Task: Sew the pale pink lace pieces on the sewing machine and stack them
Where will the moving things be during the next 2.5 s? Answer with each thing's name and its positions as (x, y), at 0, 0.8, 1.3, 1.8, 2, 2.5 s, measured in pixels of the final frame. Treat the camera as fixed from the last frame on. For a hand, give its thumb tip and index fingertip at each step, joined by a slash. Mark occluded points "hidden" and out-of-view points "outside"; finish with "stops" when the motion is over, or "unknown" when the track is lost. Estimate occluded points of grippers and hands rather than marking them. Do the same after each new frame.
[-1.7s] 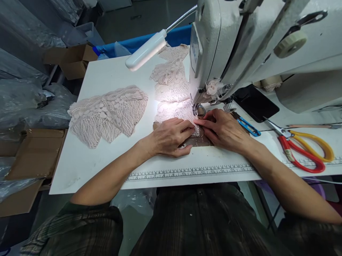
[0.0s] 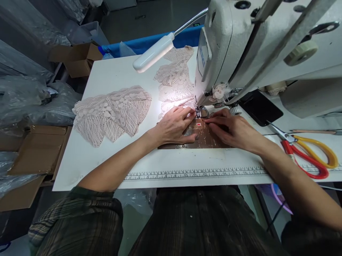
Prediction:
pale pink lace piece: (174, 75) (174, 75) (174, 75) (174, 67) (174, 64) (164, 69)
left hand: (196, 135)/(196, 118) (195, 129)/(197, 111) (197, 128)/(195, 111) unknown
right hand: (210, 126)/(204, 125) (215, 121)/(211, 119) (215, 122)/(209, 118) (212, 120)/(207, 118) (212, 121)/(205, 118) (211, 123)/(206, 117)

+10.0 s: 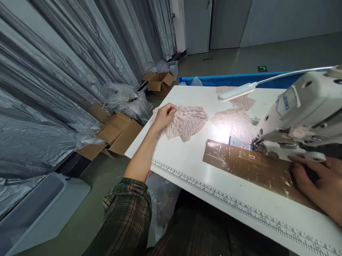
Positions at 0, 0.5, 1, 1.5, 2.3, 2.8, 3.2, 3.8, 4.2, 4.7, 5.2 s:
pale pink lace piece: (172, 124) (226, 178) (287, 245) (245, 178) (259, 173) (244, 176) (233, 168) (231, 166) (230, 166) (232, 165) (233, 166)
left hand: (175, 111)/(177, 110) (235, 176)/(232, 176) (239, 200)/(292, 219) (251, 174)/(223, 168) (238, 180)/(248, 165) (254, 154)/(238, 158) (237, 163)/(233, 151) (233, 158)/(228, 141) (233, 161)/(228, 142) (235, 161)/(228, 140) (234, 162)/(226, 138)
right hand: (292, 167)/(289, 163) (265, 211)/(260, 174) outside (263, 168)/(266, 174) (280, 168)/(281, 164) (254, 152)/(250, 154) (259, 167)/(247, 155) (254, 167)/(244, 156) (255, 164)/(244, 152) (261, 169)/(245, 160) (263, 173)/(244, 164)

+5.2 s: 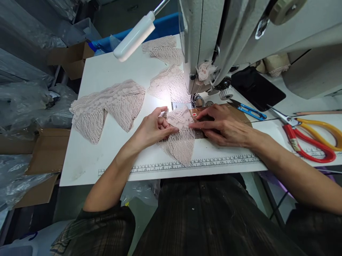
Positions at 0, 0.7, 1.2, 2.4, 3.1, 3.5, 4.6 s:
pale pink lace piece: (181, 134) (180, 136) (182, 137) (185, 131) (186, 131) (186, 125) (184, 116)
left hand: (180, 131)/(169, 108) (177, 131)/(170, 110) (188, 126)/(190, 121) (188, 119)/(194, 110) (191, 122)/(194, 121) (191, 124)/(192, 113) (187, 122)/(188, 119)
right hand: (204, 129)/(189, 127) (203, 131)/(190, 131) (203, 131)/(190, 132) (203, 126)/(191, 124) (203, 126)/(192, 123) (202, 121)/(193, 116) (211, 114)/(201, 108)

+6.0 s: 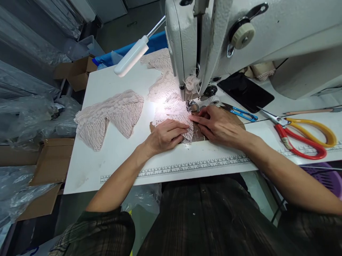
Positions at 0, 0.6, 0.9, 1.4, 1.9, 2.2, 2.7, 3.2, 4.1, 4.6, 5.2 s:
pale pink lace piece: (176, 117) (175, 118) (175, 118) (174, 115) (174, 114) (173, 112) (172, 111) (172, 111) (171, 111) (170, 109) (169, 106)
left hand: (184, 135)/(188, 135) (184, 136)/(188, 136) (184, 137)/(187, 137) (184, 136)/(185, 138) (186, 133)/(187, 132) (186, 129)/(188, 129) (186, 126)/(188, 125) (186, 127)/(187, 129) (189, 133)/(189, 131) (187, 130)/(188, 128) (187, 126)/(185, 123)
right hand: (200, 126)/(190, 119) (202, 115)/(192, 116) (202, 119)/(190, 119) (200, 124)/(189, 126) (199, 122)/(190, 119) (200, 124)/(188, 118) (205, 114)/(196, 113) (202, 122)/(189, 119) (200, 124)/(189, 125) (199, 123)/(189, 119) (197, 123)/(189, 117)

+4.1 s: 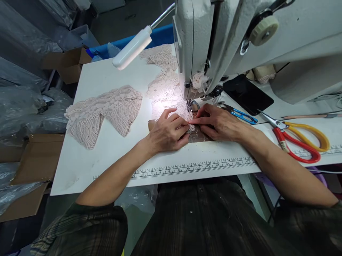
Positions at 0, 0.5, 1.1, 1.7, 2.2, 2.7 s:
pale pink lace piece: (171, 110) (170, 108) (169, 105) (168, 104) (167, 101) (168, 100)
left hand: (189, 134)/(189, 132) (187, 130)/(188, 128) (187, 126)/(185, 123) (188, 126)/(186, 117) stops
right hand: (201, 125)/(189, 125) (199, 123)/(189, 119) (197, 123)/(189, 117) (197, 122)/(190, 117) (203, 116)/(196, 113) (201, 110)/(199, 112)

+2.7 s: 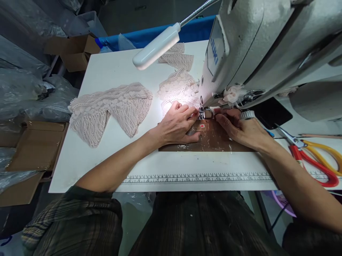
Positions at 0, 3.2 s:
pale pink lace piece: (180, 102) (170, 119)
left hand: (200, 133)/(198, 120) (153, 111)/(154, 116)

